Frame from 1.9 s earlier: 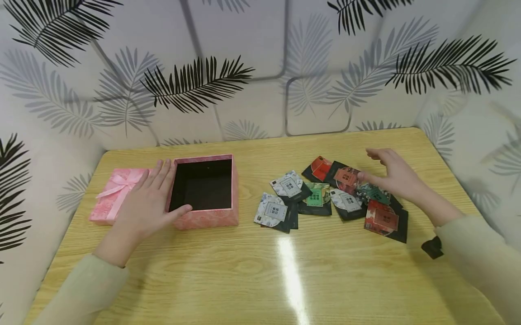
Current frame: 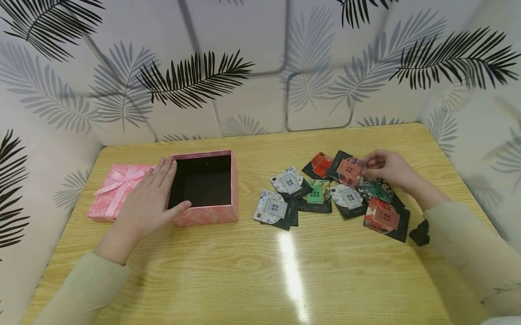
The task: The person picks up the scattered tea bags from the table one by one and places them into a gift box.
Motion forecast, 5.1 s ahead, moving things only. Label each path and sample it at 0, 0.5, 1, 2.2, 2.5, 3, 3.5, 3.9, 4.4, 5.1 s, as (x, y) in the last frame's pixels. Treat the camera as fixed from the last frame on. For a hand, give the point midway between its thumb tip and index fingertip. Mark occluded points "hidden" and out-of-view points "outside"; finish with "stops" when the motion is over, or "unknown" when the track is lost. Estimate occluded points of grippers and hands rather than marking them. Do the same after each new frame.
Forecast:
reddish-brown and black tea bag: (347, 170) (348, 158) (341, 148) (250, 143) (224, 153) (210, 175) (211, 187) (210, 190) (211, 191) (214, 195)
right hand: (355, 168) (355, 153) (347, 139) (249, 126) (224, 134) (205, 158) (206, 173) (204, 177) (205, 176) (208, 169)

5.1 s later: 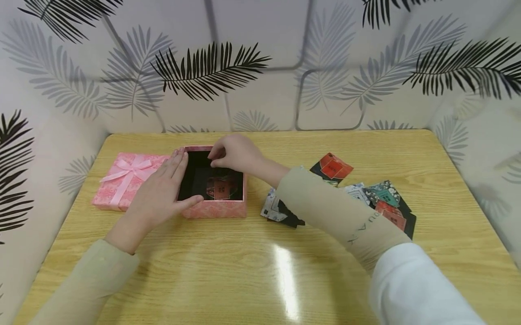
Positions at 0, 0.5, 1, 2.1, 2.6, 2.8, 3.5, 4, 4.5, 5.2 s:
bright red and black tea bag: (331, 169) (331, 169) (331, 169) (331, 169) (331, 169) (331, 169) (336, 168) (335, 168) (333, 164) (327, 144)
right hand: (217, 162) (235, 148) (272, 134) (330, 140) (333, 151) (333, 154) (331, 163) (331, 164) (328, 154) (320, 131)

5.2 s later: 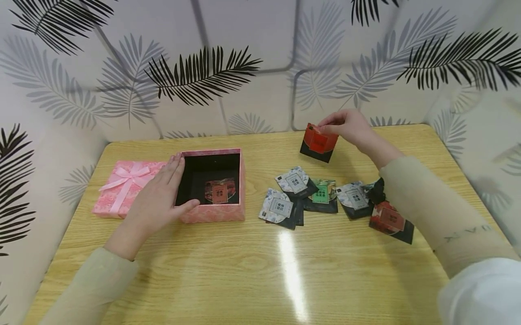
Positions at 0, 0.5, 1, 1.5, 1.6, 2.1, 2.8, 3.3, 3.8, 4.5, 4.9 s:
bright red and black tea bag: (319, 143) (289, 138) (262, 137) (233, 146) (227, 149) (213, 174) (214, 188) stops
right hand: (315, 131) (288, 125) (263, 121) (234, 129) (229, 132) (214, 156) (215, 176) (217, 176) (215, 171) (242, 162) (259, 169)

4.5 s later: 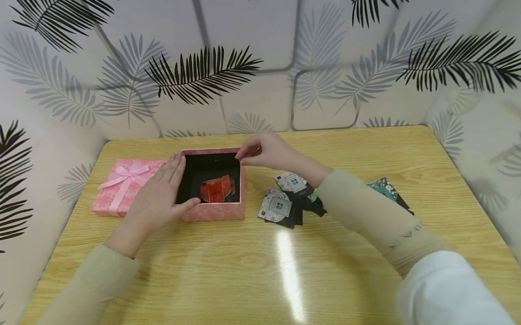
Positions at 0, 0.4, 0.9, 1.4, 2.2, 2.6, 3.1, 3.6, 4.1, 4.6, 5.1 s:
white and black tea bag: (278, 209) (278, 209) (278, 209) (278, 209) (278, 208) (276, 199) (277, 180) (273, 154) (252, 129) (223, 145) (213, 173)
right hand: (242, 162) (259, 169) (266, 177) (267, 186) (269, 186) (271, 177) (273, 158) (274, 131) (260, 109) (237, 125) (225, 154)

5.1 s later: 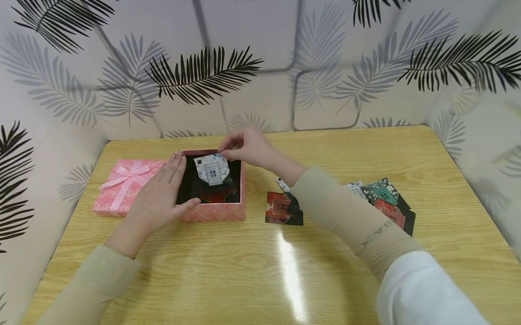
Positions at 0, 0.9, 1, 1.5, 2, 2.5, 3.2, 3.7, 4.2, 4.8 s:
white and black tea bag: (213, 173) (213, 187) (213, 188) (216, 191) stops
right hand: (226, 154) (222, 169) (223, 171) (229, 173) (228, 171) (232, 161) (266, 148) (289, 149) (295, 158) (296, 167)

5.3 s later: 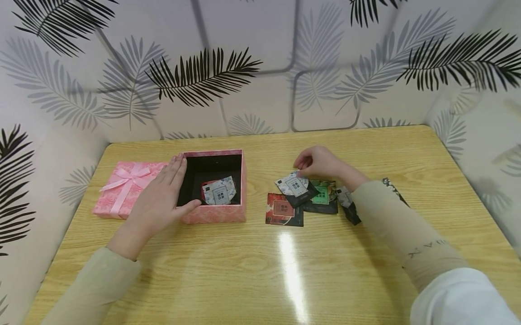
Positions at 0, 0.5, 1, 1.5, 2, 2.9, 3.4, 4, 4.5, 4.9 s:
white and black tea bag: (296, 189) (295, 188) (293, 187) (293, 179) (292, 164) (263, 134) (239, 133) (217, 157) (213, 177) (215, 182)
right hand: (295, 171) (293, 177) (292, 176) (296, 164) (293, 147) (271, 117) (250, 116) (227, 140) (221, 160) (221, 166)

